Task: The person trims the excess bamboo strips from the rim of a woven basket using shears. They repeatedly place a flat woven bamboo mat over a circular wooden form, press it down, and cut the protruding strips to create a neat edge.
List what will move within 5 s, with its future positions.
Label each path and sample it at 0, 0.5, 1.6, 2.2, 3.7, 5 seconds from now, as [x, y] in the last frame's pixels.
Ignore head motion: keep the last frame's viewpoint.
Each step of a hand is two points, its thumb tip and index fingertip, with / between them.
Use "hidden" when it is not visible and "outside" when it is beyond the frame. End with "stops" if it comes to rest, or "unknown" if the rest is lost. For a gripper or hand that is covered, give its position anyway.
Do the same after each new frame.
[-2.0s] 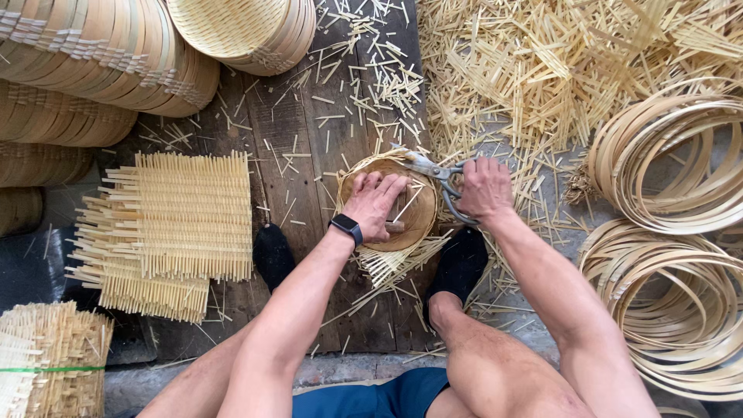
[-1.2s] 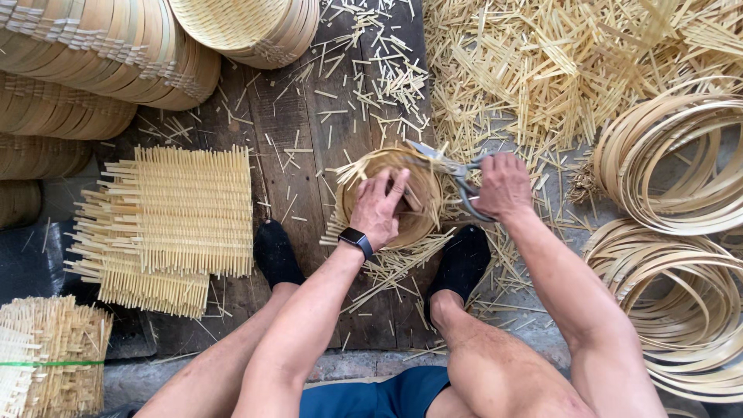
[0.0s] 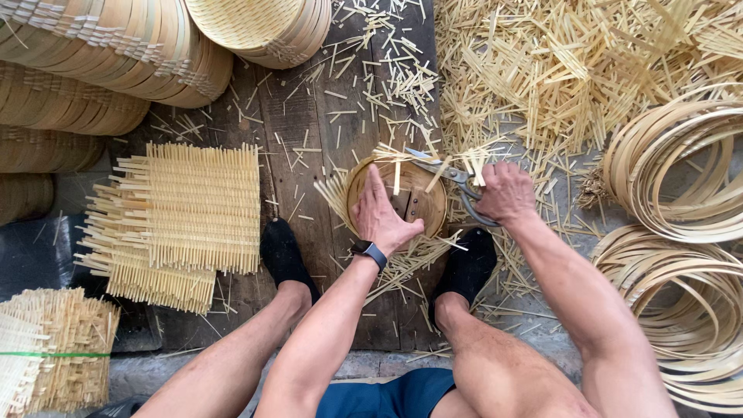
metal shears: [460, 178] [475, 185] [471, 175] [465, 173] [525, 130] [525, 130]
left hand: [420, 223]/[369, 164] [412, 231]/[392, 165] [399, 230]/[407, 170] [390, 232]/[425, 193] [411, 167]/[407, 162] [356, 206]/[363, 203]
right hand: [479, 185]/[494, 176] [482, 180]/[503, 174] [491, 178]/[504, 172] [488, 181]/[495, 162] [441, 202]/[448, 200] [449, 216]/[446, 211]

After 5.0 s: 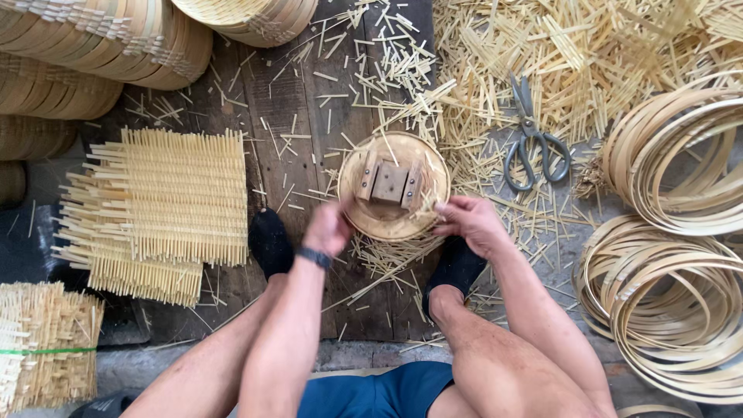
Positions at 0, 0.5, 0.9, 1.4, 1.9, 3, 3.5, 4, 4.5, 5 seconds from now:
round wooden form with handle: [392, 185] [385, 185] [411, 187] [454, 187] [521, 170] [513, 166] [512, 163] [468, 158] [346, 210] [341, 206]
round woven bamboo basket: [394, 187] [386, 185] [395, 174] [364, 176] [355, 172] outside outside outside stops
left hand: [347, 198]/[354, 195] [364, 218]/[369, 217] [378, 202]/[369, 179] [310, 156]/[323, 187] [382, 182]/[366, 159] [238, 25]/[253, 8] [241, 32]/[256, 13] [267, 58]/[256, 21] [315, 185]/[311, 172] [225, 214]/[197, 200]
right hand: [443, 208]/[440, 203] [426, 205]/[430, 208] [425, 189]/[423, 177] [479, 198]/[459, 170] [504, 184]/[569, 143] [503, 186]/[566, 145] [505, 185]/[568, 144] [492, 181]/[536, 142] [405, 197]/[397, 192] [420, 204]/[410, 211]

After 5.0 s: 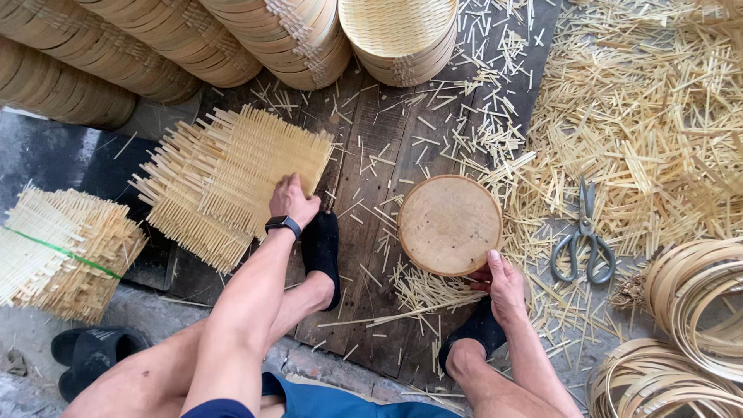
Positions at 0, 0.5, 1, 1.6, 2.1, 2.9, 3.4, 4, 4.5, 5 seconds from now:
woven bamboo mat: [267, 172] [364, 182] [460, 226] [456, 217] [453, 216] [464, 218] stops
thin bamboo hoop: hidden hidden hidden hidden outside [530, 257] [494, 277] [470, 230] [462, 220] [461, 220]
left hand: [311, 196]/[294, 175] [371, 214]/[385, 201] [424, 240]/[446, 225] [410, 208]/[407, 198] [407, 200]/[383, 179] [467, 168]/[486, 182] [436, 196]/[430, 217] [423, 199]/[421, 190] [415, 205]/[414, 192] [416, 204]/[415, 192]
right hand: [493, 253]/[477, 256] [522, 251]/[499, 249] [508, 242]/[511, 234] [515, 235]/[522, 230] [673, 282]/[705, 287] [565, 327]/[580, 306] [576, 231]/[579, 281] [537, 242]/[539, 240] [516, 234]/[523, 229] [517, 231]/[524, 227]

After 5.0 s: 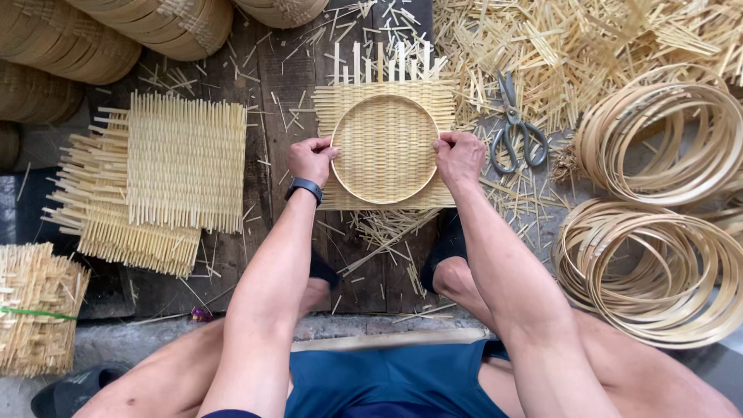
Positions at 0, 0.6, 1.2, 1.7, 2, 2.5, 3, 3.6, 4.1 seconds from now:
thin bamboo hoop: [384, 149] [384, 148] [388, 151] [390, 146] [391, 143] [391, 145] [391, 140] [399, 144] [397, 146]
left hand: [335, 148]/[330, 136] [336, 149]/[329, 139] [338, 136]/[333, 127] [384, 90]/[384, 84] [384, 87]/[383, 82] [384, 89]/[383, 87] [384, 84]/[390, 82] [394, 84]/[386, 92] [392, 86]/[385, 97]
right hand: [438, 141]/[444, 136] [436, 144]/[441, 137] [412, 158]/[435, 121] [374, 190]/[364, 143] [377, 196]/[366, 147] [359, 190]/[367, 146] [409, 120]/[399, 96] [418, 85]/[417, 84] [424, 82]/[421, 112]

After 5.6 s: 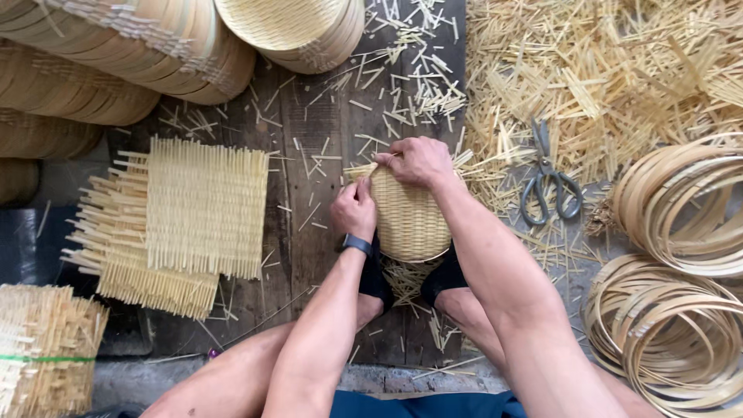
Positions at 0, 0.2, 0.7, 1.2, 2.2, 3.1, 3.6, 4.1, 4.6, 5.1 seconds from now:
metal shears: [546, 170] [546, 170] [546, 170] [546, 170] [546, 170] [534, 218] [496, 219] [506, 231] [481, 204] [487, 198]
woven bamboo mat: [413, 209] [414, 210] [410, 210] [405, 203] [420, 231] [420, 213] [416, 213] [419, 216] [423, 222] [423, 224]
thin bamboo hoop: [414, 210] [415, 211] [411, 211] [406, 203] [420, 231] [420, 214] [416, 215] [419, 217] [423, 222] [423, 224]
left hand: [366, 180]/[362, 185] [367, 176]/[363, 187] [358, 189]/[348, 187] [352, 184]/[357, 196] [405, 247]/[419, 245] [429, 234]/[401, 178] [429, 235]/[403, 178] [431, 238]/[414, 174] [430, 245]/[422, 181] [419, 251]/[431, 190]
right hand: [375, 160]/[390, 155] [376, 159]/[392, 157] [359, 176]/[363, 165] [350, 169]/[370, 175] [549, 258]/[554, 256] [510, 237]/[517, 239] [474, 236]/[477, 241] [498, 249]/[521, 232] [499, 216]/[516, 211] [511, 207]/[520, 200]

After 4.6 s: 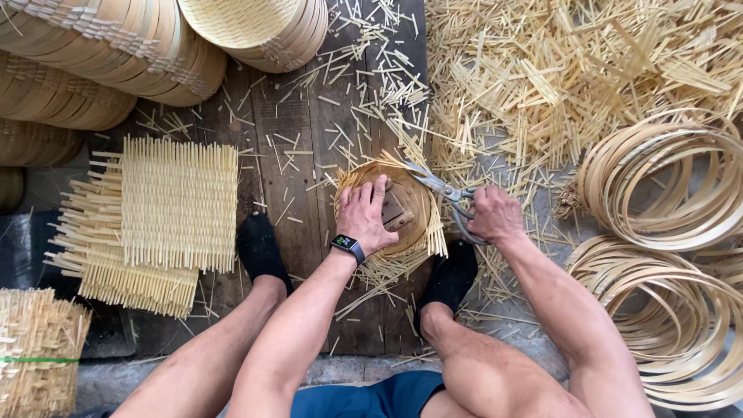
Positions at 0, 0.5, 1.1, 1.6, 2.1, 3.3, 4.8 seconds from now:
left hand: [396, 237]/[381, 174] [385, 243]/[391, 182] [379, 245]/[404, 190] [427, 239]/[393, 188] [414, 223]/[407, 189] [408, 251]/[424, 212] [409, 229]/[377, 182]
right hand: [466, 207]/[483, 200] [478, 197]/[486, 189] [459, 209]/[482, 188] [468, 210]/[486, 195] [468, 199]/[482, 194] [474, 193]/[481, 193] [467, 205]/[477, 185]

